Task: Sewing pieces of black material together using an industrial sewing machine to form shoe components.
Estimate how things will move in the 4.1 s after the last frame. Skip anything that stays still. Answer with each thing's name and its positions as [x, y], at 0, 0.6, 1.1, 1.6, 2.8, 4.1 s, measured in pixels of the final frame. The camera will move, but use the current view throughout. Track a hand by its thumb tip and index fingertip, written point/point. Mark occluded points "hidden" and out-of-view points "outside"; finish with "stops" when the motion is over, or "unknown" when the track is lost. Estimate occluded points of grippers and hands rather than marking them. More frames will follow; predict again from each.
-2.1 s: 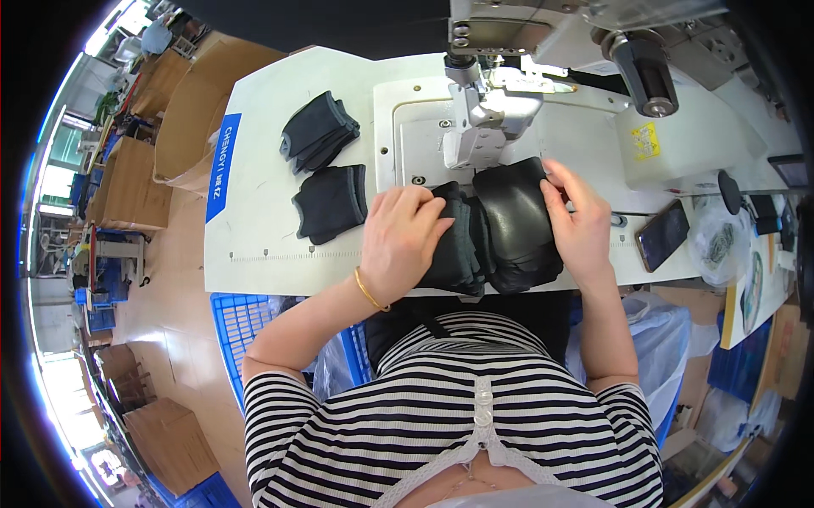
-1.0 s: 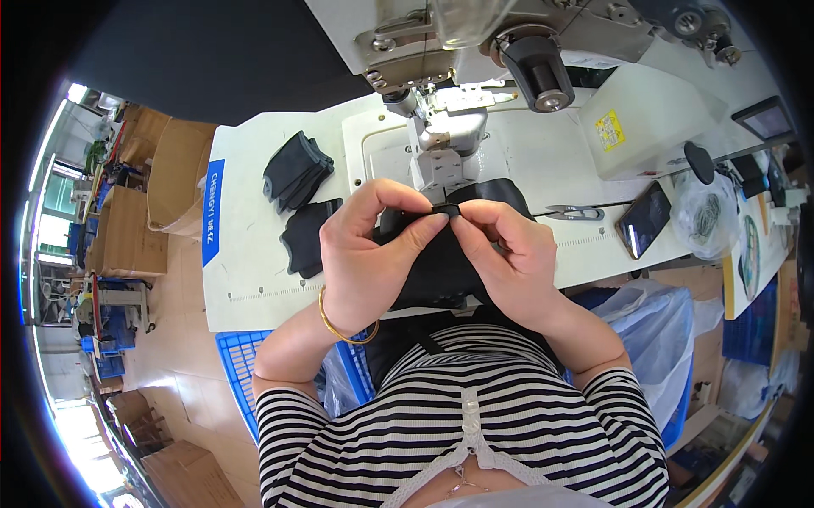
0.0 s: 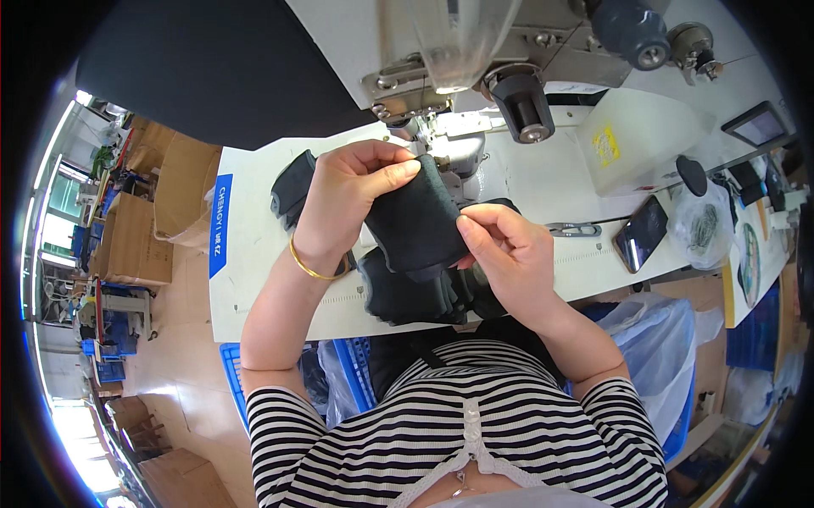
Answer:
black fabric piece with gray edge: [415, 218] [413, 203] [409, 198] [412, 193] [414, 171] [416, 155]
black leather piece: [426, 273] [416, 259] [412, 251] [412, 244] hidden hidden
left hand: [408, 169]/[411, 157] [409, 151]/[409, 136] [409, 139]/[406, 132] [404, 145]/[408, 133] [413, 182]/[408, 155] [404, 202]/[420, 169]
right hand: [464, 223]/[456, 222] [462, 204]/[449, 201] [460, 201]/[447, 200] [459, 213]/[445, 214] [446, 182]/[436, 175] [445, 178]/[438, 191]

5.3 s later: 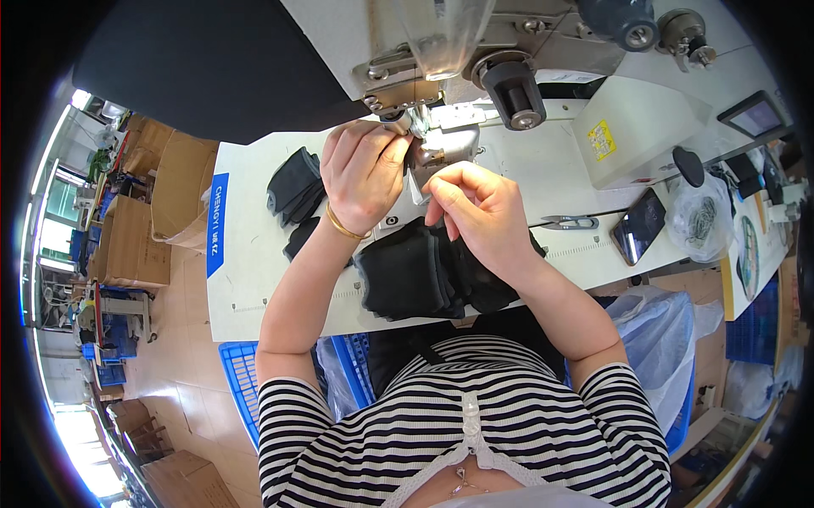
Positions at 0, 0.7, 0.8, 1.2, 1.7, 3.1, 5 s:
black fabric piece with gray edge: [404, 142] [394, 142] [365, 154] [322, 251] [312, 248] stops
black fabric piece with gray edge: [404, 271] [404, 271] [404, 271] [404, 271] [420, 272] [436, 267] [412, 198]
black leather piece: [483, 273] [483, 273] [483, 273] [470, 243] [456, 247] hidden [418, 247]
left hand: [401, 144]/[403, 133] [386, 154]/[392, 132] [343, 169]/[349, 135] [337, 280]/[332, 241] [417, 254]/[414, 244] [432, 233]/[430, 219] [407, 145]/[407, 138]
right hand: [436, 186]/[428, 197] [487, 218]/[509, 181] [486, 221]/[506, 186] [493, 220]/[511, 191] [516, 205]/[517, 194] [456, 235]/[454, 223] [455, 192]/[443, 194]

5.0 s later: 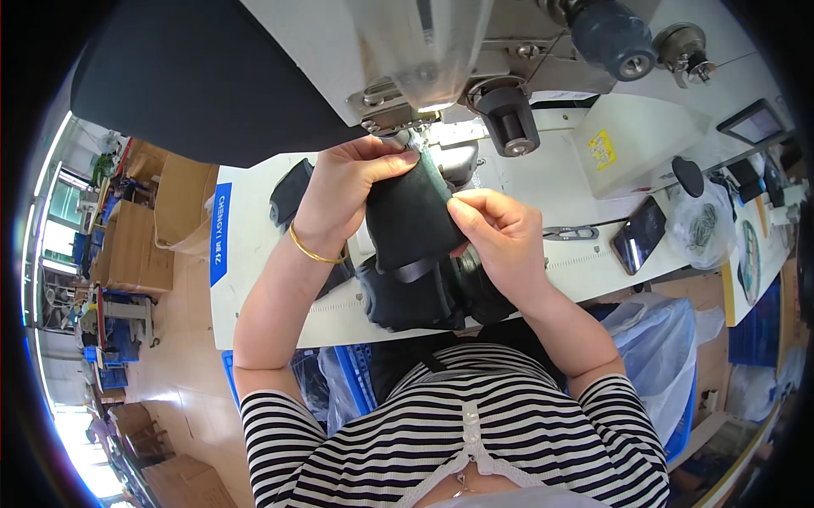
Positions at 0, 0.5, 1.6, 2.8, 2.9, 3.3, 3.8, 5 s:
black fabric piece with gray edge: [412, 213] [408, 210] [394, 187] [415, 168] [409, 169] [411, 167] [411, 168] [406, 158]
black leather piece: [413, 271] [405, 264] [388, 232] hidden hidden hidden hidden hidden
left hand: [407, 159]/[407, 153] [402, 154]/[400, 143] [388, 127]/[392, 103] [416, 202]/[426, 193] [411, 221]/[429, 194] [415, 218]/[434, 201] [405, 205]/[422, 193] [405, 165]/[406, 150]
right hand: [454, 206]/[443, 208] [453, 201]/[440, 205] [440, 191]/[428, 192] [447, 206]/[437, 205] [445, 206]/[438, 213] [450, 198]/[441, 212] [442, 201]/[434, 217] [441, 199]/[426, 211]

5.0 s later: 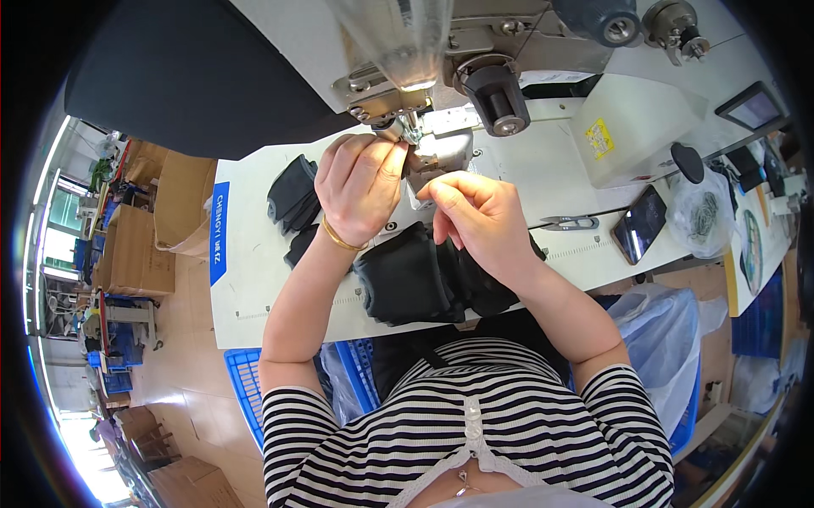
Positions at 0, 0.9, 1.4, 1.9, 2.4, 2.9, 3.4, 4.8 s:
black fabric piece with gray edge: [401, 150] [403, 155] [393, 160] [340, 219] [417, 265] [408, 257] [419, 272] [309, 263]
black fabric piece with gray edge: [403, 276] [403, 276] [403, 276] [403, 276] hidden hidden hidden [424, 275]
black leather piece: [483, 277] [483, 277] [483, 277] [483, 277] [483, 277] [483, 277] [483, 277] [483, 246]
metal thread snips: [570, 222] [570, 222] [559, 224] [570, 222] [493, 259] [489, 256] [477, 246] [527, 189]
left hand: [399, 157]/[400, 141] [400, 150]/[398, 142] [391, 154]/[376, 123] [331, 262]/[337, 231] [408, 294]/[418, 281] [397, 299]/[407, 267] [408, 306]/[420, 285] [416, 263]/[410, 245]
right hand: [437, 190]/[422, 202] [464, 198]/[450, 207] [567, 224]/[569, 206] [578, 228]/[581, 214] [476, 270]/[490, 250] [477, 269]/[492, 247] [468, 257]/[481, 240] [513, 217]/[523, 205]

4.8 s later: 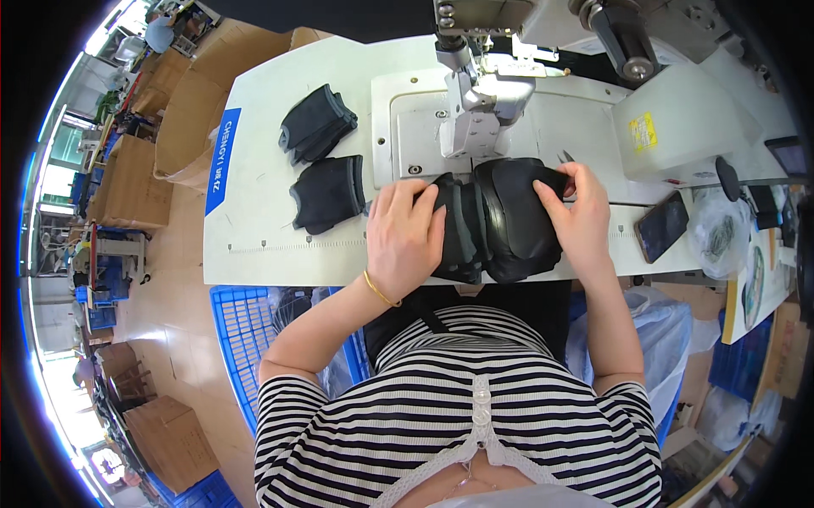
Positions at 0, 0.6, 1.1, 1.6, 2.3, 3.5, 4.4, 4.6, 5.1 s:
black fabric piece with gray edge: [445, 229] [444, 227] [419, 199] [477, 234] [476, 234] [460, 191] [442, 144] stops
black leather piece: [516, 208] [521, 209] [538, 199] hidden hidden hidden hidden hidden hidden
metal thread snips: [567, 161] [566, 165] [577, 173] [587, 180] stops
left hand: [438, 214]/[436, 194] [437, 215]/[433, 196] [445, 228]/[454, 213] [479, 214]/[465, 204] [480, 199]/[478, 183] [449, 147]/[451, 135] [452, 86]/[447, 81] [451, 85]/[449, 78] [449, 85]/[437, 77]
right hand: [546, 187]/[558, 177] [568, 188]/[568, 178] [580, 192]/[589, 180] [514, 208]/[506, 194] [508, 203]/[506, 192] [512, 204]/[507, 196] [501, 150]/[482, 152] [500, 150]/[481, 152] [495, 151]/[477, 148]

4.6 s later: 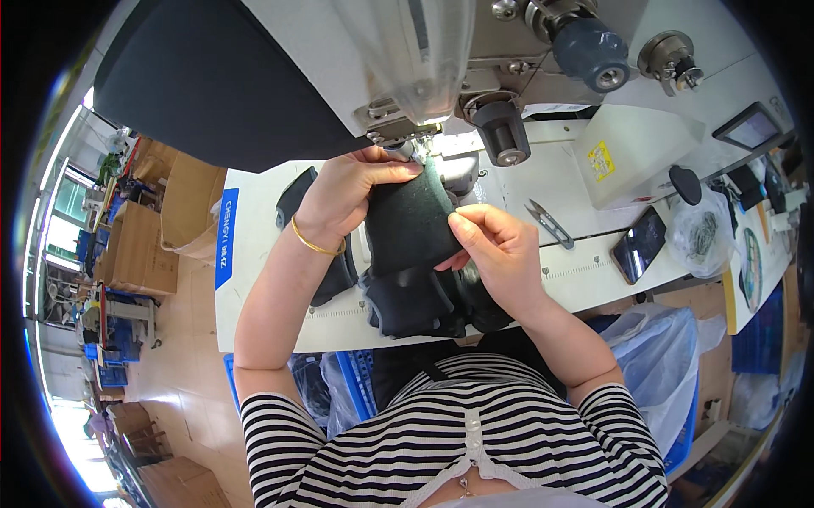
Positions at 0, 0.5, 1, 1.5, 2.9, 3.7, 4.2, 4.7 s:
black fabric piece with gray edge: [408, 221] [406, 223] [411, 217] [401, 203] [419, 179] [414, 177] [420, 172] [412, 168]
left hand: [410, 168]/[407, 161] [407, 168]/[396, 163] [408, 170]/[409, 157] [395, 156]/[396, 138] [415, 219]/[428, 201] [404, 214]/[421, 201] [398, 204]/[412, 176] [399, 180]/[409, 163]
right hand: [455, 221]/[442, 224] [451, 222]/[438, 221] [455, 235]/[446, 236] [445, 220]/[435, 226] [448, 205]/[442, 213] [443, 202]/[438, 220] [442, 203]/[429, 215] [442, 216]/[432, 232]

